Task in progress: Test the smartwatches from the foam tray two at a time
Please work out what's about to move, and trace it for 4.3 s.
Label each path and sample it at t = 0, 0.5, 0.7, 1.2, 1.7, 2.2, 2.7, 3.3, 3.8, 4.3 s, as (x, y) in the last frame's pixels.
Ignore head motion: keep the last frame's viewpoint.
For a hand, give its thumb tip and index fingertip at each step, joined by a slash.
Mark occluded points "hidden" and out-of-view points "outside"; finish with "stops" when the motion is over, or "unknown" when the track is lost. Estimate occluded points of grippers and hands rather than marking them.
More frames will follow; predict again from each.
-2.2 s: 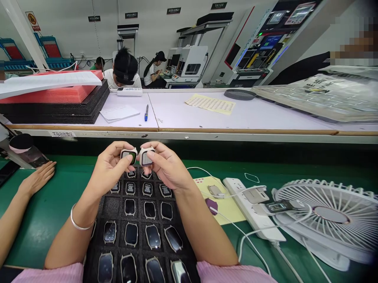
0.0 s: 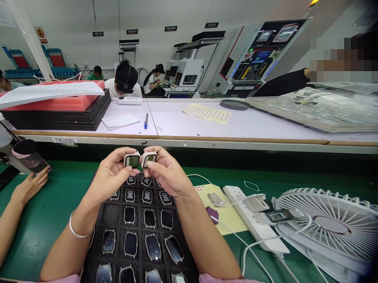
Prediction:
silver square smartwatch: (132, 160) (131, 160) (131, 161) (130, 157) (134, 159) (135, 161) (134, 161) (136, 161) (128, 162) (112, 164)
silver square smartwatch: (149, 160) (148, 160) (148, 160) (147, 157) (149, 158) (151, 160) (150, 159) (151, 162) (146, 161) (126, 172)
left hand: (135, 168)/(135, 153) (134, 168)/(134, 152) (133, 162)/(135, 153) (131, 160)/(132, 147) (137, 170)/(138, 147) (137, 170)/(140, 150) (138, 171)/(140, 150) (136, 164)/(139, 151) (139, 167)/(132, 156) (117, 178)/(114, 161)
right hand: (145, 163)/(145, 151) (144, 168)/(145, 151) (150, 156)/(145, 151) (146, 163)/(143, 147) (146, 163)/(145, 149) (143, 167)/(146, 152) (144, 167)/(146, 152) (154, 150)/(146, 153) (151, 160)/(140, 150) (122, 187)/(119, 166)

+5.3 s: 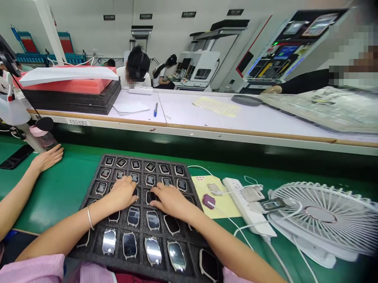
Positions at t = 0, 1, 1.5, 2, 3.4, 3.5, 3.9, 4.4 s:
silver square smartwatch: (135, 193) (148, 214) (151, 208) (138, 133) (124, 134) (123, 133) (131, 138) (137, 137)
silver square smartwatch: (151, 197) (147, 188) (147, 184) (158, 137) (151, 139) (154, 139) (156, 141) (158, 138)
left hand: (136, 196)/(135, 189) (149, 225)/(148, 218) (152, 219)/(149, 211) (149, 131)/(145, 123) (134, 137)/(128, 126) (134, 137)/(128, 126) (140, 142)/(135, 130) (147, 144)/(139, 132)
right hand: (152, 201)/(152, 193) (147, 193)/(142, 185) (147, 190)/(143, 186) (152, 139)/(151, 141) (155, 142)/(148, 132) (158, 142)/(149, 131) (162, 144)/(154, 132) (160, 140)/(154, 132)

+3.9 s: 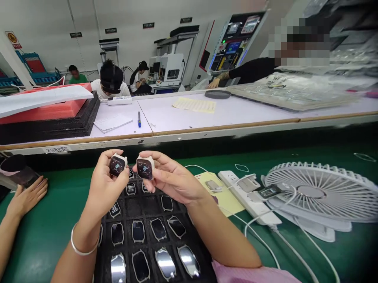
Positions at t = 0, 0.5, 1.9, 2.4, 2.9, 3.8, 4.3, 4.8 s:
silver square smartwatch: (118, 165) (124, 161) (132, 164) (133, 163) (133, 164) (132, 164) (132, 163) (134, 165)
silver square smartwatch: (145, 168) (147, 157) (148, 160) stops
left hand: (128, 168)/(121, 153) (137, 167)/(126, 152) (136, 160)/(133, 157) (135, 169)/(133, 155) (137, 164)/(133, 158) (137, 164)/(132, 158) (134, 166)/(132, 156) (136, 164)/(134, 159)
right hand: (153, 172)/(140, 155) (149, 160)/(141, 150) (144, 161)/(141, 153) (147, 168)/(141, 152) (146, 164)/(141, 153) (147, 170)/(140, 152) (146, 162)/(141, 153) (144, 161)/(142, 155)

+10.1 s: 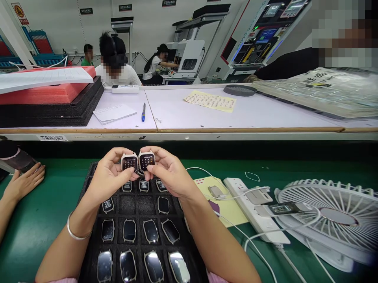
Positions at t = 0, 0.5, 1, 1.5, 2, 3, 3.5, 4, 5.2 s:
left hand: (138, 169)/(131, 156) (136, 171)/(133, 152) (136, 171)/(133, 154) (137, 170)/(133, 154) (135, 163)/(130, 159) (134, 160)/(128, 158) (134, 166)/(129, 156) (136, 165)/(129, 156) (135, 171)/(131, 154)
right hand: (145, 168)/(141, 152) (145, 171)/(143, 149) (145, 172)/(143, 151) (146, 168)/(143, 150) (145, 157)/(140, 153) (147, 155)/(140, 152) (146, 160)/(140, 150) (145, 162)/(140, 150) (145, 167)/(142, 148)

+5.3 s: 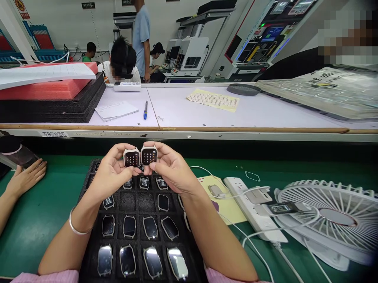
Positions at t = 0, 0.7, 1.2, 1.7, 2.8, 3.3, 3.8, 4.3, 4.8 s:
silver square smartwatch: (132, 158) (131, 159) (130, 158) (122, 157) stops
silver square smartwatch: (149, 156) (148, 157) (150, 154) (144, 155) (140, 156) (142, 158) stops
left hand: (136, 168)/(133, 151) (139, 167)/(133, 152) (129, 154)/(132, 148) (133, 162)/(130, 146) (132, 160)/(128, 142) stops
right hand: (147, 166)/(144, 146) (147, 166)/(143, 146) (152, 151)/(145, 144) (148, 158)/(142, 145) (144, 159)/(137, 144) (146, 161)/(139, 149) stops

